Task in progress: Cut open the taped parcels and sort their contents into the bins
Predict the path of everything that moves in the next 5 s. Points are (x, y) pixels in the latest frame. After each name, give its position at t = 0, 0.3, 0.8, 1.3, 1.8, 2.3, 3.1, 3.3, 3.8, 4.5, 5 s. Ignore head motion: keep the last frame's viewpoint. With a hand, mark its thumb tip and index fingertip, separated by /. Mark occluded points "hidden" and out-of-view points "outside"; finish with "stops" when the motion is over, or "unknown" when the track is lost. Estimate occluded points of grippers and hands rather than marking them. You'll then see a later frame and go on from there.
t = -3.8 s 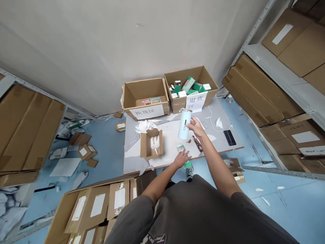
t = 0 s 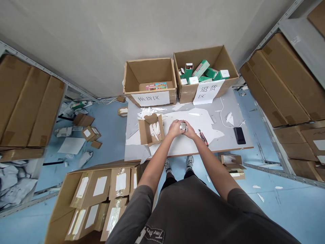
green and white product box: (183, 129) (182, 129) (180, 128) (181, 126) (180, 127) (181, 121) (209, 45) (207, 54) (200, 66) hidden hidden
left hand: (183, 130)/(184, 121) (183, 130)/(182, 123) (177, 126)/(178, 121) (177, 131)/(180, 124) (180, 133)/(179, 121) (180, 126)/(180, 117) (208, 54)/(208, 37) (203, 59)/(200, 39) (180, 76)/(176, 56) (151, 143)/(151, 135) (155, 149)/(155, 146)
right hand: (180, 133)/(182, 120) (179, 133)/(181, 120) (181, 135)/(183, 121) (182, 127)/(182, 121) (181, 133)/(182, 122) (180, 125)/(183, 118) (206, 57)/(212, 40) (205, 62)/(212, 45) (197, 73)/(202, 53) (156, 138)/(155, 125) (164, 148)/(163, 142)

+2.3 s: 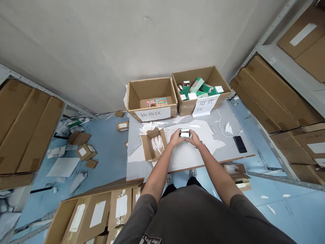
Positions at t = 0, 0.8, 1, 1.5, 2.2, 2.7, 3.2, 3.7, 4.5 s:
green and white product box: (185, 134) (205, 67) (203, 74) (198, 84) hidden hidden hidden hidden hidden
small open cardboard box with white packing: (154, 144) (154, 144) (154, 144) (154, 144) (155, 147) (160, 147) (169, 143) (185, 143) (230, 140)
left hand: (184, 139)/(183, 130) (204, 75)/(202, 61) (200, 78)/(196, 63) (181, 93)/(177, 78) (156, 159)/(156, 150) (160, 165)/(160, 161) (166, 162)/(166, 162) (180, 159)/(181, 158) (219, 155)/(219, 155)
right hand: (184, 138)/(186, 130) (202, 77)/(206, 63) (202, 81)/(206, 66) (196, 90)/(199, 74) (162, 153)/(160, 140) (170, 162)/(168, 157) (178, 158)/(176, 157) (192, 158)/(190, 156) (231, 159)/(229, 156)

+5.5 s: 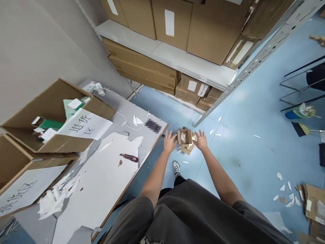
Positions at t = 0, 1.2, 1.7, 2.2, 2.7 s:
left hand: (175, 141)/(176, 135) outside outside outside outside
right hand: (193, 140)/(194, 132) outside outside outside outside

